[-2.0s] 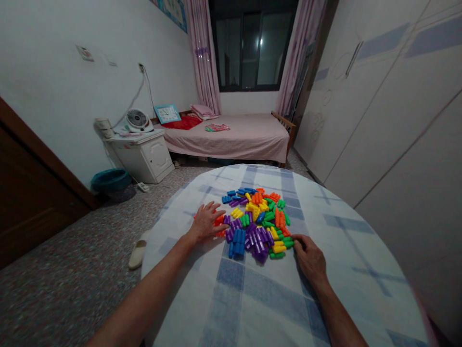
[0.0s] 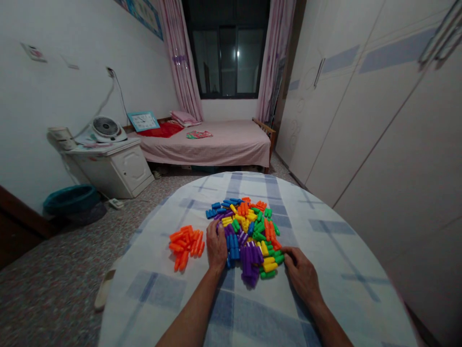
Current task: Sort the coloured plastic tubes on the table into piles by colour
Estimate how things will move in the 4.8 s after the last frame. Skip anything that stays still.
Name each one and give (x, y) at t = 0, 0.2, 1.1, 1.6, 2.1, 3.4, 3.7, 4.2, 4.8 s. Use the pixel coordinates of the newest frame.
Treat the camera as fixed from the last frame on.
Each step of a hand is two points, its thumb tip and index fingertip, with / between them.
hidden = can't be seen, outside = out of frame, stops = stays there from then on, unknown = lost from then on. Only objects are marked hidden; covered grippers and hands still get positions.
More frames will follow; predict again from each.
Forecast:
right hand: (286, 254)/(280, 251) (286, 254)/(280, 252) (287, 255)/(281, 251) (278, 259)/(279, 248) (253, 268)/(249, 246) (264, 254)/(264, 239) (244, 246)/(246, 223) (253, 236)/(255, 219) (275, 227)/(273, 221)

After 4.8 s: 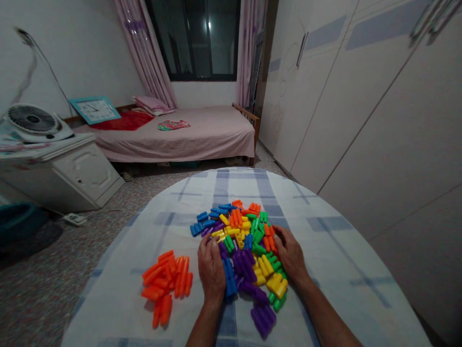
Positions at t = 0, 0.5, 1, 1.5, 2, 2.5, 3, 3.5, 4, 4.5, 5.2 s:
green plastic tube block: hidden hidden (261, 220) (260, 221) (259, 223) (258, 222) (259, 221) (297, 218) stops
right hand: (275, 235)/(271, 228) (278, 236)/(271, 234) (256, 223)/(259, 210) (259, 229)/(255, 213) (260, 231)/(257, 217) (266, 225)/(262, 221) (265, 223)/(261, 220) (301, 218)/(300, 214) (283, 223)/(282, 226) (270, 242)/(267, 238) (252, 234)/(250, 217)

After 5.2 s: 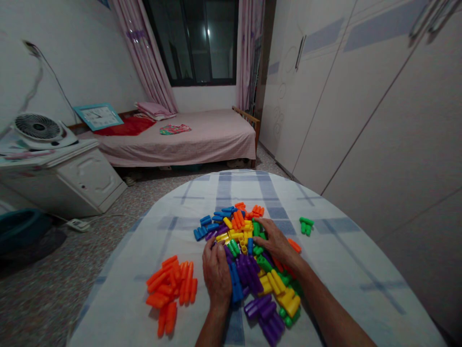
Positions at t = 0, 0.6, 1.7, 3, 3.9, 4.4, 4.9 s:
green plastic tube block: (258, 230) (274, 223) (301, 216) (298, 225) stops
right hand: (256, 237)/(253, 220) (271, 222)/(271, 216) (304, 214)/(307, 208) (285, 251)/(280, 246) (266, 237)/(256, 222) (262, 234)/(258, 225) (261, 235)/(255, 223)

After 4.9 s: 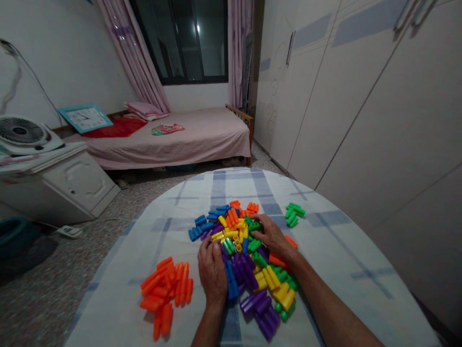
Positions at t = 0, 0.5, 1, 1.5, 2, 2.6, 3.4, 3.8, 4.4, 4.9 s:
green plastic tube block: (254, 226) (253, 227) (300, 208) (291, 209) stops
green plastic tube block: hidden hidden (252, 246) (252, 246) (252, 246) (255, 237) (264, 230) (265, 230) (280, 209) (280, 209)
right hand: (256, 232)/(250, 221) (254, 234)/(249, 216) (297, 207)/(303, 202) (289, 211)/(294, 202) (250, 233)/(245, 228) (252, 249)/(247, 230) (262, 234)/(259, 221) (267, 235)/(260, 225) (264, 223)/(259, 220) (256, 233)/(247, 223)

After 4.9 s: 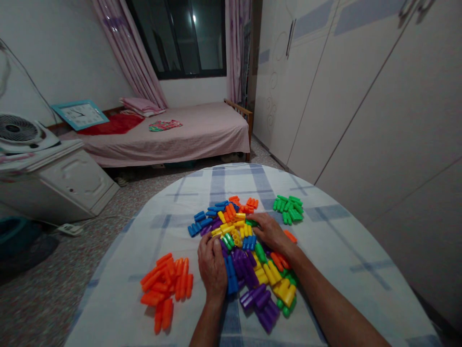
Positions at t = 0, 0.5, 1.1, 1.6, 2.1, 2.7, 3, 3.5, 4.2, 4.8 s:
green plastic tube block: (251, 224) (258, 224) (261, 235) (267, 226) (301, 208) (305, 215) stops
blue plastic tube block: (194, 229) (194, 229) (194, 229) (194, 229) (194, 229) (194, 229) (194, 229) (194, 229) (194, 229) (199, 220)
right hand: (256, 228)/(246, 219) (262, 230)/(254, 221) (258, 240)/(258, 240) (267, 223)/(260, 219) (299, 204)/(297, 201) (305, 193)/(300, 189) (240, 270)/(230, 272) outside/(195, 331) (207, 328)/(197, 328) (213, 332)/(198, 332)

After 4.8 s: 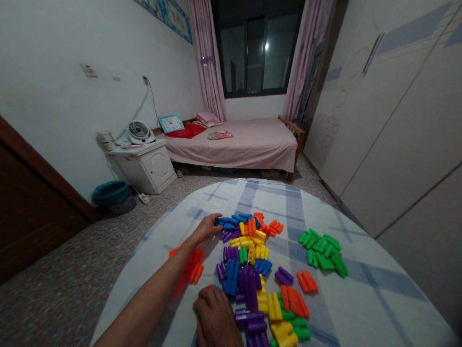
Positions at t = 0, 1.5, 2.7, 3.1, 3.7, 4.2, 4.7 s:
blue plastic tube block: (222, 223) (215, 205) (210, 210) stops
blue plastic tube block: (235, 221) (235, 221) (236, 220) (237, 215) (223, 204) (210, 202) (210, 202)
left hand: (222, 227)/(224, 216) (212, 208)/(214, 206) (230, 225)/(233, 221) (232, 225)/(233, 224) (216, 210)/(216, 210) (205, 209)/(207, 209) (229, 212)/(231, 209)

